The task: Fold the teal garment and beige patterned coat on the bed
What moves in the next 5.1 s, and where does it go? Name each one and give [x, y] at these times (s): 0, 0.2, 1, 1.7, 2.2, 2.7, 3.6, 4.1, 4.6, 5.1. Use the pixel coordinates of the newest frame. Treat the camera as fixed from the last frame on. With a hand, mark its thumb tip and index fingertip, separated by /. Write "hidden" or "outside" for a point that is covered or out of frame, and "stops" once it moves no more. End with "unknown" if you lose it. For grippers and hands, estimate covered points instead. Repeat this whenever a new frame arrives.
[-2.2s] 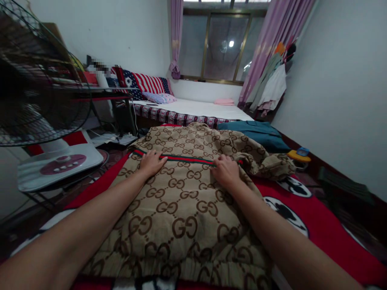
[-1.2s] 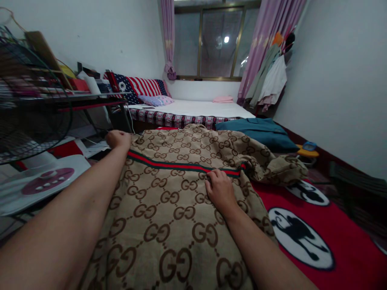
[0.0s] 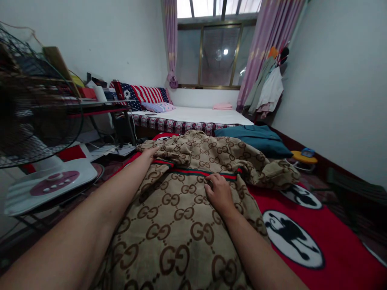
beige patterned coat: [184, 197] [188, 195] [183, 210] [190, 212] [193, 199] [197, 192] [194, 187] [201, 185] [201, 182] [203, 192]
right hand: [207, 185]/[205, 181] [207, 184]/[205, 181] [199, 187]/[198, 183] [202, 185]/[200, 184] [208, 182]/[205, 180] [204, 156]/[208, 151] [187, 153]/[189, 149] [198, 139]/[198, 138] [180, 136]/[180, 132] [176, 157]/[175, 155]

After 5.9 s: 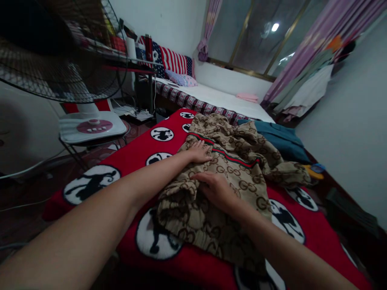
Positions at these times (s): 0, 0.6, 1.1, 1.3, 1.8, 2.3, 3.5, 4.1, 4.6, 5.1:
beige patterned coat: [221, 171] [218, 177] [223, 173] [217, 180] [220, 169] [217, 168] [214, 164] [214, 166] [214, 165] [220, 167]
left hand: [212, 159]/[209, 146] [196, 156]/[205, 144] [191, 161]/[201, 149] [192, 207]/[210, 188] [215, 131]/[212, 135] [212, 155]/[209, 144] unknown
right hand: [201, 184]/[191, 183] [220, 150]/[218, 145] [213, 180]/[207, 175] [218, 165]/[213, 159] [210, 184]/[204, 172] [213, 172]/[210, 164] [210, 151]/[205, 157] [194, 199]/[182, 187] [184, 209]/[172, 196] [183, 197]/[176, 197]

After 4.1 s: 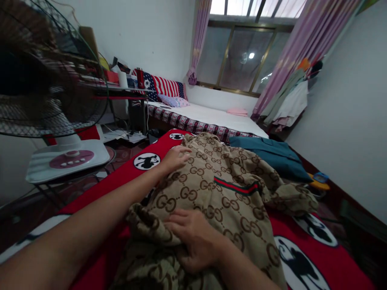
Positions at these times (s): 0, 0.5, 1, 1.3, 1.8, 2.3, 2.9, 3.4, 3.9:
beige patterned coat: [203, 200] [205, 197] [211, 199] [210, 195] [209, 205] [210, 205] [200, 216] [199, 219] [202, 218]
left hand: [190, 155]/[193, 153] [194, 165]/[190, 156] [203, 170]/[198, 161] [201, 175]/[197, 163] [202, 175]/[197, 163] [203, 172]/[206, 163] [197, 173]/[211, 160] [197, 173]/[205, 154] [200, 160]/[208, 155]
right hand: [177, 256]/[160, 239] [156, 287]/[144, 260] [158, 261]/[151, 259] [188, 209]/[182, 210] unknown

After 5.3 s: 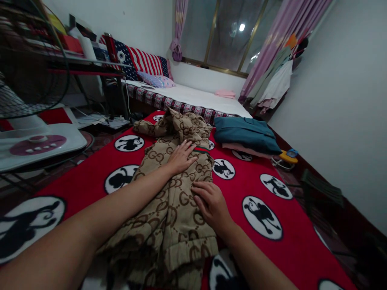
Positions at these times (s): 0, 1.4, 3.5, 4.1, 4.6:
beige patterned coat: [175, 184] [174, 175] [173, 170] [178, 170] [174, 182]
left hand: [196, 158]/[196, 146] [189, 203]/[191, 201] unknown
right hand: [196, 197]/[190, 191] [180, 268]/[164, 238] [187, 165]/[191, 155] [211, 155]/[206, 152] [218, 156]/[214, 151]

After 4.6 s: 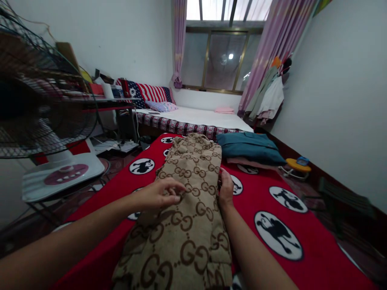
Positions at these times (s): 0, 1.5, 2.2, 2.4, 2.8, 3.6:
beige patterned coat: [184, 201] [186, 185] [189, 187] [192, 185] [189, 191] [180, 199]
left hand: [181, 200]/[185, 191] [197, 176]/[197, 161] [194, 179]/[196, 165] [192, 179]/[196, 163] [188, 185]/[192, 166] [172, 191]/[174, 184]

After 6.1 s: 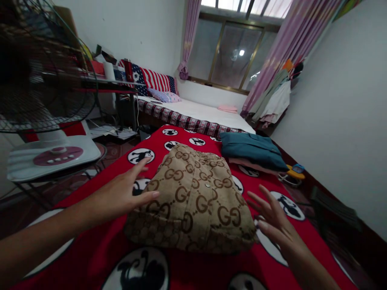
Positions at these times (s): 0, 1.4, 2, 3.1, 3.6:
beige patterned coat: [193, 197] [223, 133] [206, 177] [204, 175] [206, 179]
right hand: [250, 227]/[251, 193] [244, 153]/[246, 142] [234, 194]/[236, 184] [227, 178]/[223, 178] [230, 177]/[231, 176]

